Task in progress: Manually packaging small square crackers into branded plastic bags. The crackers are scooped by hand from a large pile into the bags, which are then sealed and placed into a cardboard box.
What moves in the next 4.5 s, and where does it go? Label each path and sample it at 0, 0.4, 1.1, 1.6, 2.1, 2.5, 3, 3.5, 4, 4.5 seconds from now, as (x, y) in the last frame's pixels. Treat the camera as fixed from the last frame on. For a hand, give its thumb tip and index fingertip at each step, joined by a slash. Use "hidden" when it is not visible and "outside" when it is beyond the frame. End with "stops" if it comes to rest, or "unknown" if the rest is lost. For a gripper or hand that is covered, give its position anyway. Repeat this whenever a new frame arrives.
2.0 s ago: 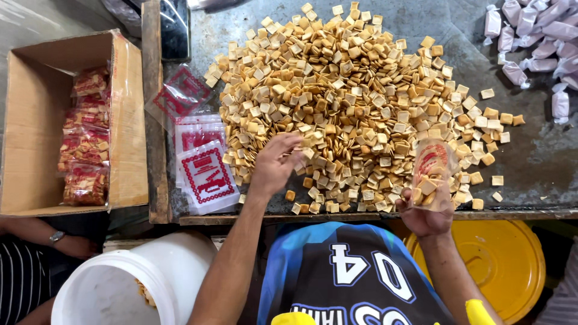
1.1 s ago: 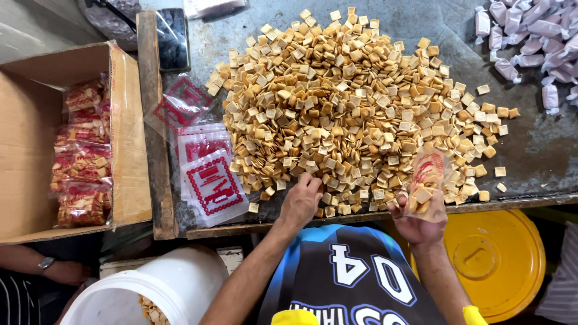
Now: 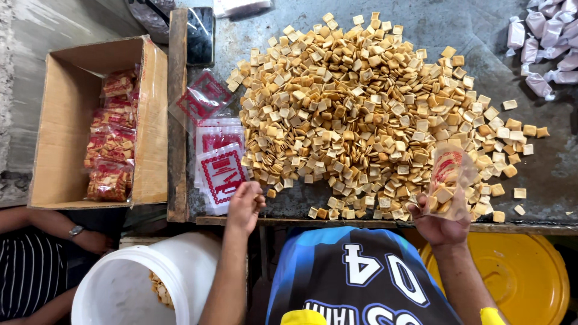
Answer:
clear red-printed plastic bag of crackers: (449, 181) (438, 184) (427, 202) (437, 197) (435, 196) (399, 187) (412, 180) (424, 185) (436, 185) (365, 195)
handful of square crackers: (252, 192) (272, 200) (298, 152) (285, 165) (291, 151) (384, 179) hidden hidden hidden hidden
left hand: (255, 184)/(257, 186) (282, 195)/(276, 192) (307, 161)/(308, 155) (290, 159)/(292, 160) (302, 148)/(299, 147) (388, 183)/(390, 176) (419, 168)/(437, 160) (425, 184)/(431, 164) (420, 176)/(430, 178) (343, 208)/(353, 198)
right hand: (464, 195)/(444, 184) (451, 199)/(430, 187) (446, 209)/(423, 199) (453, 202)/(431, 196) (460, 193)/(433, 180) (434, 176)/(399, 170) (414, 193)/(407, 171) (427, 199)/(414, 173) (465, 191)/(433, 173) (388, 202)/(373, 186)

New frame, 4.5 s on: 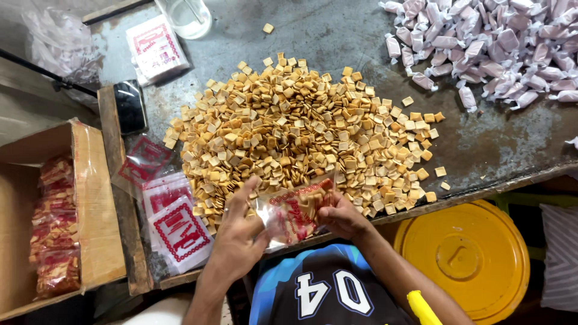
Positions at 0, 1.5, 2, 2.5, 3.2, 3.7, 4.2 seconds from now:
clear red-printed plastic bag of crackers: (296, 213) (240, 214) (267, 209) (274, 209) (253, 211) (266, 210) (356, 222)
left hand: (276, 231)/(281, 219) (224, 218)/(231, 202) (248, 212)/(256, 194) (256, 213)/(263, 197) (232, 220)/(242, 192) (198, 201)/(202, 182) (239, 167)/(239, 157)
right hand: (319, 213)/(307, 202) (245, 222)/(249, 218) (281, 203)/(281, 201) (277, 211)/(282, 201) (274, 211)/(273, 194) (286, 205)/(275, 195) (373, 209)/(333, 201)

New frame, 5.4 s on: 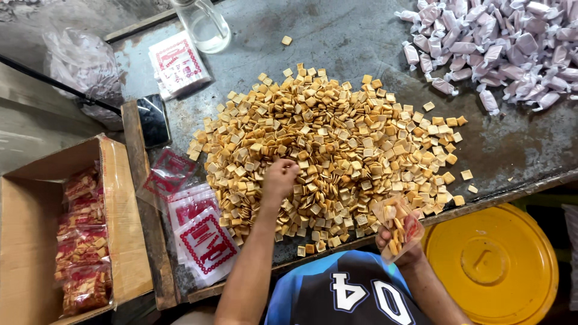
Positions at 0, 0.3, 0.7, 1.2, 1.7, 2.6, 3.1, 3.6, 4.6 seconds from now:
clear red-printed plastic bag of crackers: (397, 227) (397, 229) (400, 225) (406, 220) (406, 219) (382, 216) (378, 202) (379, 204) (382, 207)
handful of square crackers: (288, 169) (289, 177) (301, 173) (294, 181) (302, 175) (317, 171) hidden hidden hidden
left hand: (297, 170)/(292, 166) (302, 178)/(296, 174) (310, 175)/(304, 169) (299, 169)/(298, 168) (311, 173)/(308, 171) (331, 175)/(328, 170) (375, 205)/(371, 186) (400, 183)/(401, 180) (223, 193)/(227, 187)
right hand: (416, 211)/(390, 220) (418, 217)/(396, 222) (424, 213)/(398, 219) (430, 205)/(404, 215) (429, 206)/(404, 214) (415, 203)/(379, 194) (396, 190)/(372, 191) (390, 188)/(365, 187) (394, 207)/(374, 199)

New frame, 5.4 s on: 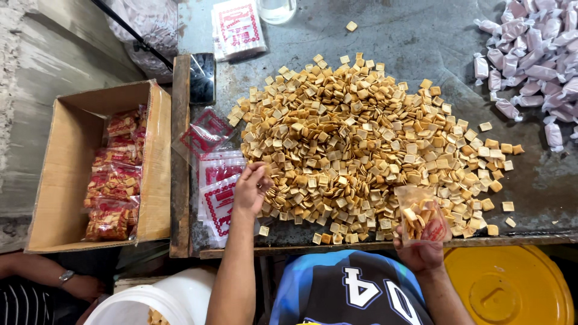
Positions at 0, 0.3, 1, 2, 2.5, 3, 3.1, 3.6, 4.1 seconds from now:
clear red-printed plastic bag of crackers: (422, 216) (429, 214) (425, 223) (432, 220) (436, 223) (428, 232) (427, 232) (425, 233) (421, 214)
handful of square crackers: (262, 176) (268, 169) (290, 131) (287, 148) (283, 152) (278, 151) (278, 147) (292, 127) (354, 150)
left hand: (264, 169)/(266, 165) (264, 163)/(269, 159) (296, 134)/(292, 128) (290, 135)/(292, 130) (285, 141)/(287, 140) (274, 141)/(278, 145) (266, 133)/(280, 134) (298, 124)/(295, 123) (358, 147)/(361, 141)
right hand: (430, 225)/(416, 209) (443, 216)/(422, 201) (439, 230)/(422, 215) (458, 226)/(430, 213) (461, 228)/(436, 212) (451, 237)/(424, 223) (450, 237)/(422, 225) (451, 239)/(425, 223) (456, 211)/(434, 192)

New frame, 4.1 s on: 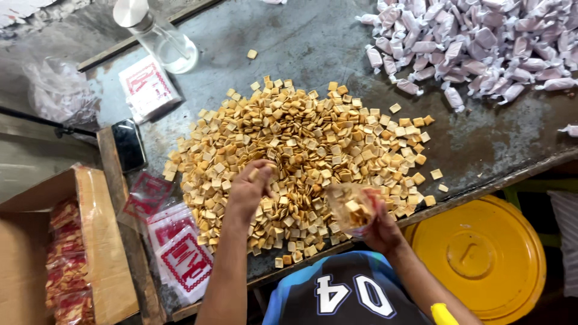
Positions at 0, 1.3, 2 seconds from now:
clear red-printed plastic bag of crackers: (354, 209) (327, 192) (348, 186)
left hand: (269, 170)/(272, 163) (333, 225)/(290, 169) (333, 173)/(329, 157)
right hand: (382, 197)/(360, 185) (358, 195)/(336, 181) (353, 180)/(346, 185)

